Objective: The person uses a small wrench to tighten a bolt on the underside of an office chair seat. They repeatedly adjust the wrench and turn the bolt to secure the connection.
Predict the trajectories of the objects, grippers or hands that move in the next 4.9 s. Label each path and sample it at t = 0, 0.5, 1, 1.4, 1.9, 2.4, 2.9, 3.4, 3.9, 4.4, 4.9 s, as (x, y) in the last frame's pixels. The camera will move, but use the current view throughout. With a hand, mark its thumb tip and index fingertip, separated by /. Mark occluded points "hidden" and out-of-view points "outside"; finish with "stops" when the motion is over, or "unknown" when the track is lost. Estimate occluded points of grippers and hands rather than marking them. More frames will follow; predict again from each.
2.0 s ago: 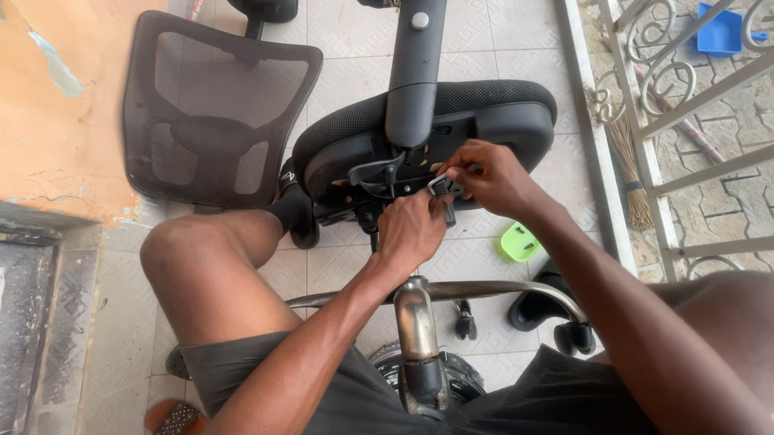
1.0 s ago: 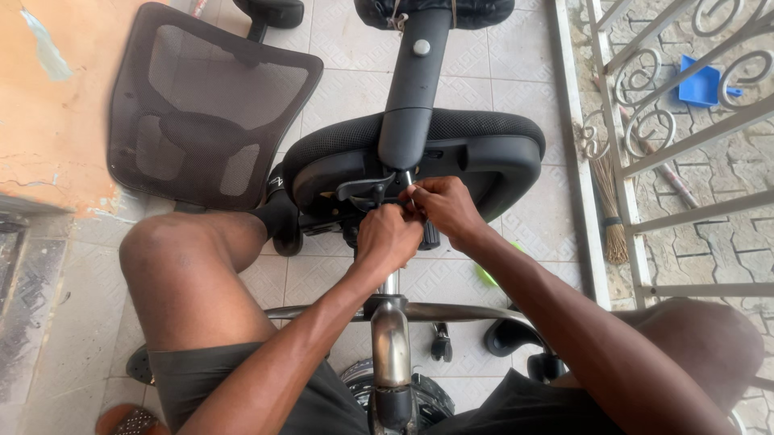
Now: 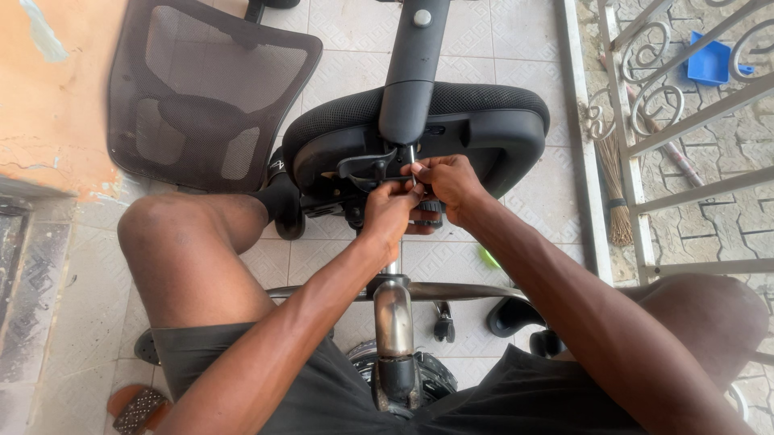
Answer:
left hand: (419, 182)/(426, 188) (395, 170)/(430, 189) (408, 171)/(415, 197) (422, 179)/(407, 196) (419, 177)/(410, 186) (417, 179)/(412, 186) (404, 177)/(403, 191) (413, 168)/(430, 172) (418, 163)/(434, 168) (407, 163)/(429, 170) (411, 159)/(429, 174)
right hand: (413, 163)/(404, 174) (415, 161)/(404, 174) (408, 158)/(400, 173) (411, 159)/(416, 181) (416, 167)/(428, 177) (411, 175)/(421, 187) (414, 171)/(424, 186) (420, 184)/(409, 184) (418, 184)/(434, 205) (410, 175)/(416, 198) (425, 176)/(416, 191)

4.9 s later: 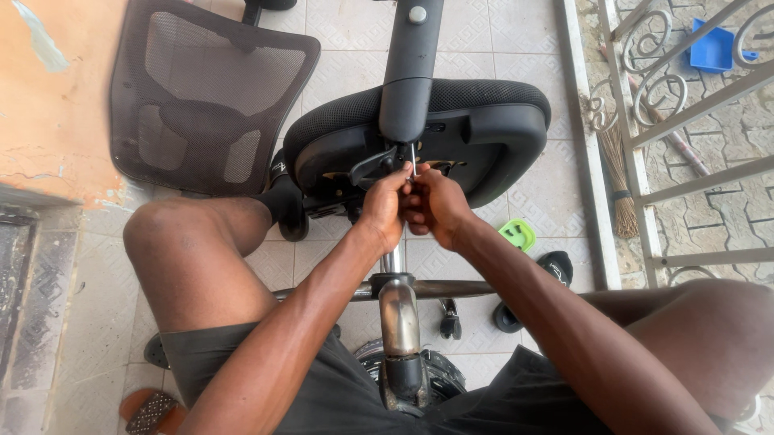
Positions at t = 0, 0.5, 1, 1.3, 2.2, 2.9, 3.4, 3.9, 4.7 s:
left hand: (408, 161)/(427, 174) (405, 168)/(421, 169) (405, 168)/(426, 171) (409, 166)/(423, 170) (411, 169)/(425, 171) (411, 170)/(424, 177) (414, 186)/(427, 191) (408, 179)/(418, 187) (410, 178)/(423, 193)
right hand: (423, 177)/(415, 192) (406, 175)/(423, 189) (429, 181)/(418, 190) (425, 180)/(415, 195) (411, 195)/(420, 204) (419, 173)/(423, 193) (425, 189)/(423, 207) (416, 181)/(417, 212) (425, 188)/(419, 205)

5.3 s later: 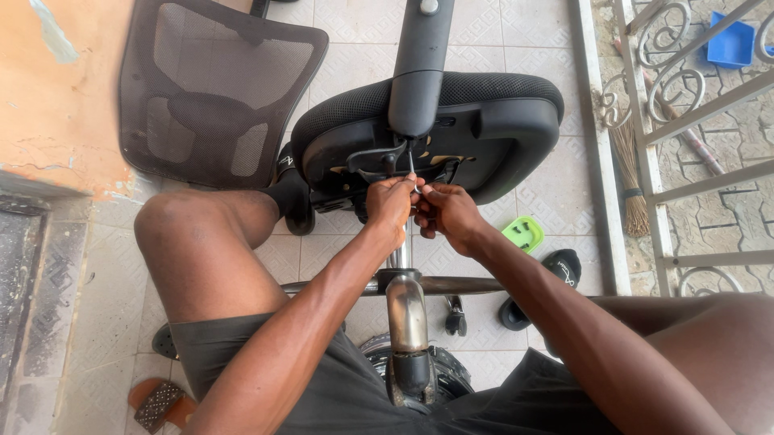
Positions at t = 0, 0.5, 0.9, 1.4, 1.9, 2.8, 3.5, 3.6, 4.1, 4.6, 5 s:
right hand: (429, 185)/(418, 203) (413, 197)/(433, 203) (417, 199)/(425, 216) (425, 178)/(422, 195) (411, 191)/(432, 194) (430, 188)/(420, 201) (425, 195)/(439, 206) (423, 194)/(441, 207) (416, 197)/(428, 205) (411, 179)/(400, 201) (413, 180)/(403, 204)

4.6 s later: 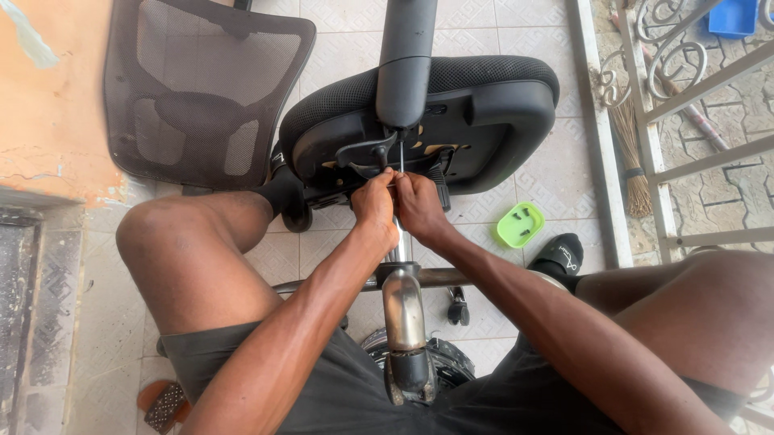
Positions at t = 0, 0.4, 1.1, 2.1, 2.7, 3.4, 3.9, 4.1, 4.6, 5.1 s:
small silver L-shaped hex key: (402, 158) (398, 156) (412, 179) (411, 148) (411, 142) (410, 142) (411, 144) (411, 143) (407, 143) (402, 143)
left hand: (387, 168)/(398, 174) (396, 165)/(407, 169) (420, 185)/(415, 189) (383, 124)/(362, 78) (386, 132)/(370, 82) (409, 152)/(371, 82) (408, 148)/(370, 78) (408, 147)/(369, 74) (389, 130)/(370, 74) (391, 140)/(365, 75)
right hand: (398, 171)/(389, 194) (401, 173)/(393, 197) (413, 205)/(411, 168) (429, 149)/(413, 143) (437, 140)/(414, 137) (440, 143)/(417, 138) (435, 143)/(417, 139) (438, 142)/(421, 140) (402, 146)/(395, 157) (385, 153)/(389, 181)

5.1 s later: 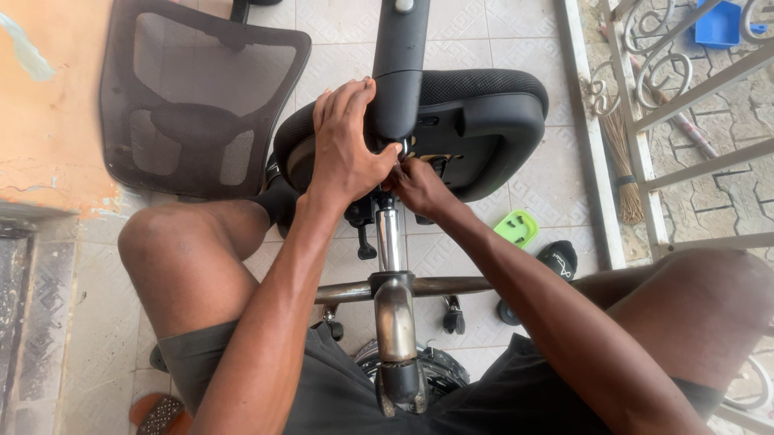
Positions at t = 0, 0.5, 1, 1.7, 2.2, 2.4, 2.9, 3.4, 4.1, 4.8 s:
small silver L-shaped hex key: (404, 150) (406, 149) (402, 152) (398, 161) (413, 168) (407, 164) (409, 150) (418, 139) stops
left hand: (394, 147)/(369, 84) (394, 149)/(369, 82) (390, 150)/(368, 83) (390, 148)/(367, 79) (410, 165)/(418, 188) (406, 157)/(421, 174) (407, 153)/(425, 163) (401, 152)/(422, 152) (403, 150)/(417, 151) (409, 154)/(416, 153)
right hand: (387, 160)/(390, 188) (403, 162)/(395, 160) (398, 163)/(389, 165) (397, 171)/(399, 163) (422, 178)/(422, 175) (426, 170)/(431, 153) (430, 147)/(425, 143) (421, 136)/(421, 134) (416, 131)/(419, 129) (414, 134)/(417, 132)

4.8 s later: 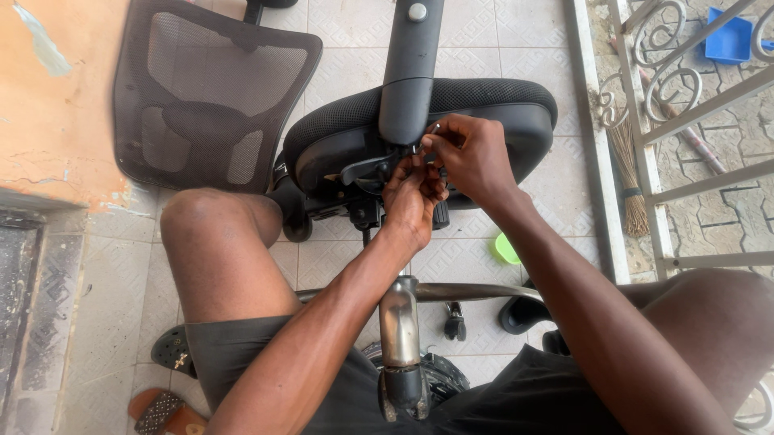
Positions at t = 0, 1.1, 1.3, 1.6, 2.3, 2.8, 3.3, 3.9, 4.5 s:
small silver L-shaped hex key: (427, 138) (425, 154) (418, 153) (414, 154) (415, 153) (420, 155) (424, 165) (434, 160) (426, 151)
left hand: (419, 159)/(426, 157) (419, 159)/(430, 169) (414, 165)/(419, 158) (413, 169)/(408, 162) (406, 170)/(425, 176) (407, 177)/(424, 178) (415, 175)/(431, 178) (418, 155)/(442, 165) (414, 155)/(432, 167)
right hand: (426, 138)/(429, 137) (433, 167)/(453, 150) (406, 200)/(412, 182) (400, 191)/(398, 183) (419, 153)/(414, 166) (416, 158)/(407, 171) (431, 177)/(433, 170) (445, 149)/(442, 142) (438, 139)/(435, 136)

